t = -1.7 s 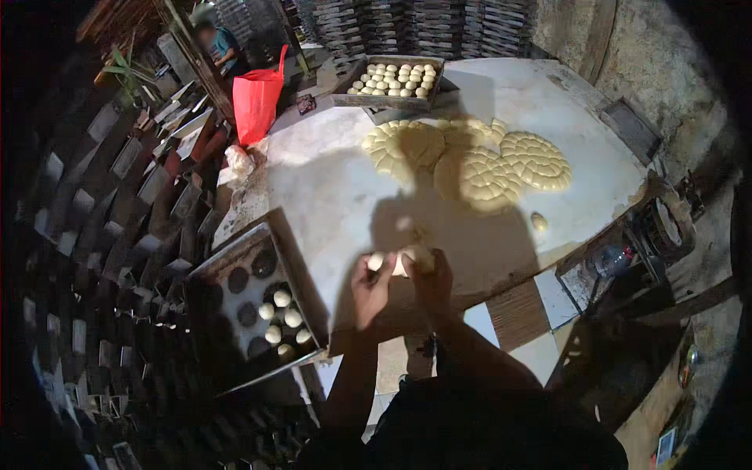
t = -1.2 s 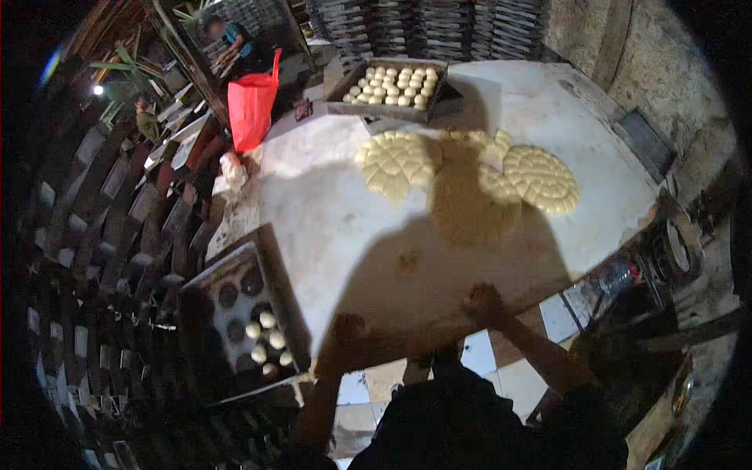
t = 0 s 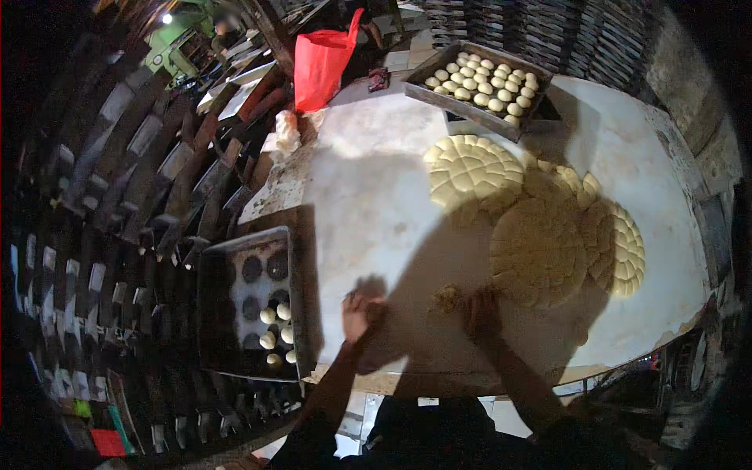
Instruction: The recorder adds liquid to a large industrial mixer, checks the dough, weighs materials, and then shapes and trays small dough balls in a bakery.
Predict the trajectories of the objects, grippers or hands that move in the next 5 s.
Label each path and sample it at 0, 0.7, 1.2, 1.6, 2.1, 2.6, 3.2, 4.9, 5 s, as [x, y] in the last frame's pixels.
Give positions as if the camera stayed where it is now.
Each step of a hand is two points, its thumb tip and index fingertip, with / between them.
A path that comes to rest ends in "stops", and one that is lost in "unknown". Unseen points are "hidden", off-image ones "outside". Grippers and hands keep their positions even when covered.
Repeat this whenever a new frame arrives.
small dough ball: [367, 310] [264, 304] [271, 289] stops
small dough ball: [481, 309] [322, 318] [287, 285] stops
small dough ball: hidden hidden hidden hidden [447, 202] [346, 309] [438, 205] [374, 342] [398, 317]
small dough ball: hidden hidden hidden hidden hidden [492, 342] [507, 342] [489, 329] [472, 320]
left hand: [381, 307]/[380, 301] [271, 295]/[267, 283] [329, 308]/[326, 266] [435, 182]/[439, 183] [454, 199]/[461, 196] [356, 309]/[354, 303] [452, 223]/[457, 199] [403, 345]/[398, 349] [414, 325]/[412, 325]
right hand: [467, 304]/[474, 294] [314, 324]/[319, 306] [387, 321]/[391, 316] [485, 339]/[490, 338] [493, 343]/[498, 342] [485, 336]/[488, 333] [489, 340]/[497, 330] [469, 346]/[472, 330] [461, 329]/[465, 317]

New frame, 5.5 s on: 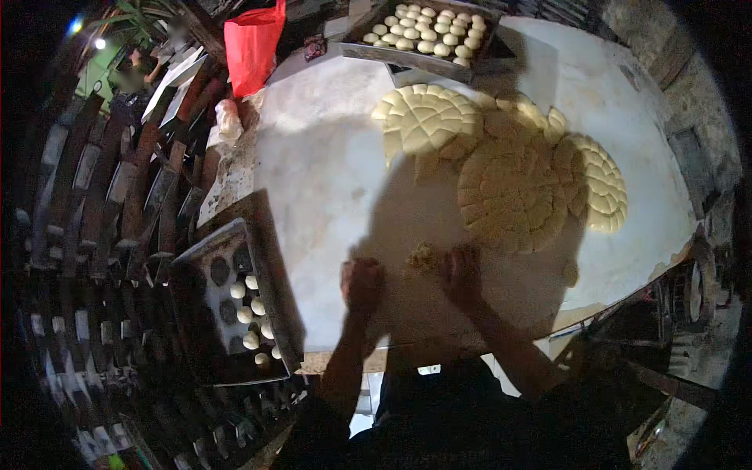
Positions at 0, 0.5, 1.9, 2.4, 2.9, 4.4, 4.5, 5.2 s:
small dough ball: [364, 277] [338, 333] [347, 286] [347, 280] [250, 261] hidden [246, 262] [246, 262]
small dough ball: [459, 268] [394, 311] [450, 287] [461, 278] [437, 291] hidden [241, 246] [241, 246]
small dough ball: hidden hidden hidden hidden hidden [392, 153] [387, 175] [342, 354]
left hand: [382, 280]/[377, 273] [365, 341]/[366, 323] [358, 281]/[353, 275] [352, 279]/[354, 269] [261, 265]/[258, 255] [385, 157]/[393, 145] [377, 178]/[377, 161] [348, 358]/[330, 347]
right hand: [447, 267]/[454, 259] [380, 312]/[387, 307] [440, 304]/[445, 288] [445, 280]/[452, 273] [411, 304]/[409, 285] [486, 306]/[493, 301] [483, 308]/[492, 301] [378, 351]/[394, 328]

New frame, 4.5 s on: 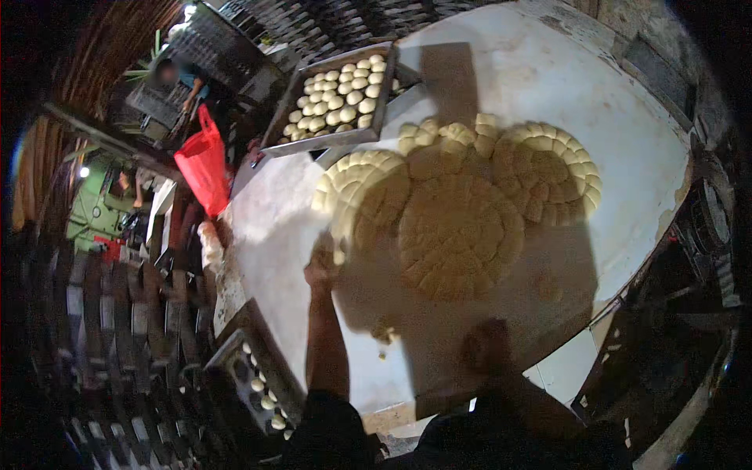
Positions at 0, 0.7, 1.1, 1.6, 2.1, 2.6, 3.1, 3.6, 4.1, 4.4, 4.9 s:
small dough ball: [331, 255] outside [324, 421] [349, 413] [318, 409] [330, 421] [343, 425] [349, 367] [337, 375] [343, 411] [337, 413]
small dough ball: hidden [347, 435] [462, 368] [450, 368] [434, 347] [424, 364] [375, 407] [437, 366] [438, 339] [445, 365] [467, 345]
left hand: [323, 262]/[317, 246] [336, 435]/[321, 429] [354, 402]/[341, 391] [369, 405]/[364, 398] [331, 399]/[328, 392] [363, 408]/[360, 400] [379, 412]/[374, 400] [373, 342]/[361, 327] [348, 361]/[343, 353] [360, 380]/[357, 367] [343, 392]/[341, 386]
right hand: [464, 348]/[471, 339] [356, 426]/[364, 404] [454, 363]/[462, 343] [446, 381]/[437, 369] [427, 351]/[423, 337] [415, 357]/[420, 354] [371, 395]/[384, 387] [426, 373]/[428, 359] [433, 349]/[427, 330] [438, 350]/[437, 339] [451, 350]/[448, 343]

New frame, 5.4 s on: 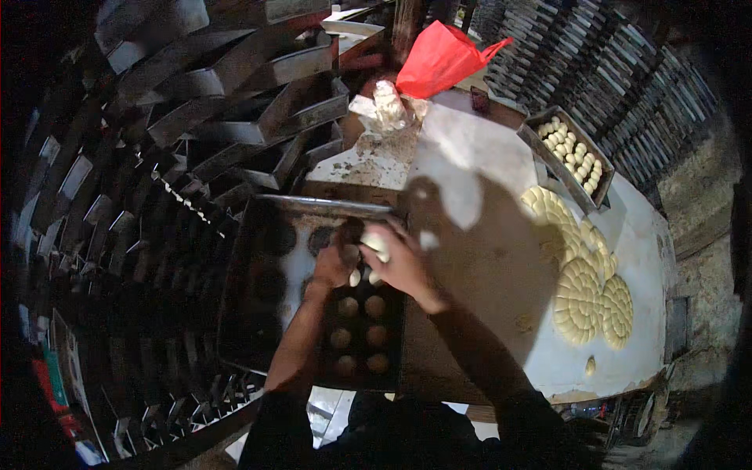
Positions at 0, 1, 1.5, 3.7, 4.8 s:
small dough ball: [349, 251] [400, 264] stops
small dough ball: [376, 243] [403, 243] stops
small dough ball: hidden [492, 187] [467, 254] [459, 317] [479, 368]
small dough ball: hidden hidden hidden [517, 340] [522, 324]
left hand: [358, 260]/[343, 234] [512, 204]/[504, 201] [485, 255]/[476, 251] [469, 320]/[465, 320] [498, 373]/[500, 358]
right hand: [372, 251]/[377, 232] [537, 364]/[542, 363] [540, 358]/[542, 358] [508, 334]/[514, 328] [514, 313]/[527, 305]

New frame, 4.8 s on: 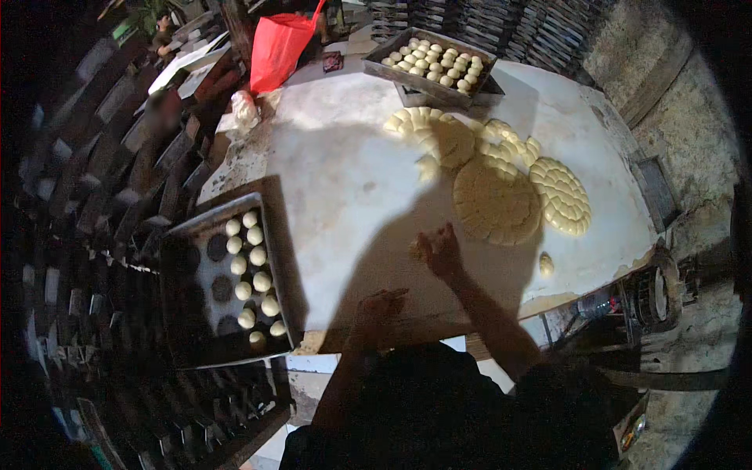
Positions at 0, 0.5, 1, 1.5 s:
small dough ball: [382, 308] [424, 296] [394, 306] [397, 305]
small dough ball: [437, 249] [453, 284] [476, 297] [454, 305]
left hand: [406, 308]/[406, 292] [440, 288]/[436, 286] [419, 304]/[408, 277] [415, 303]/[407, 296]
right hand: [423, 241]/[436, 228] [441, 277]/[446, 279] [461, 306]/[463, 293] [441, 319]/[439, 304]

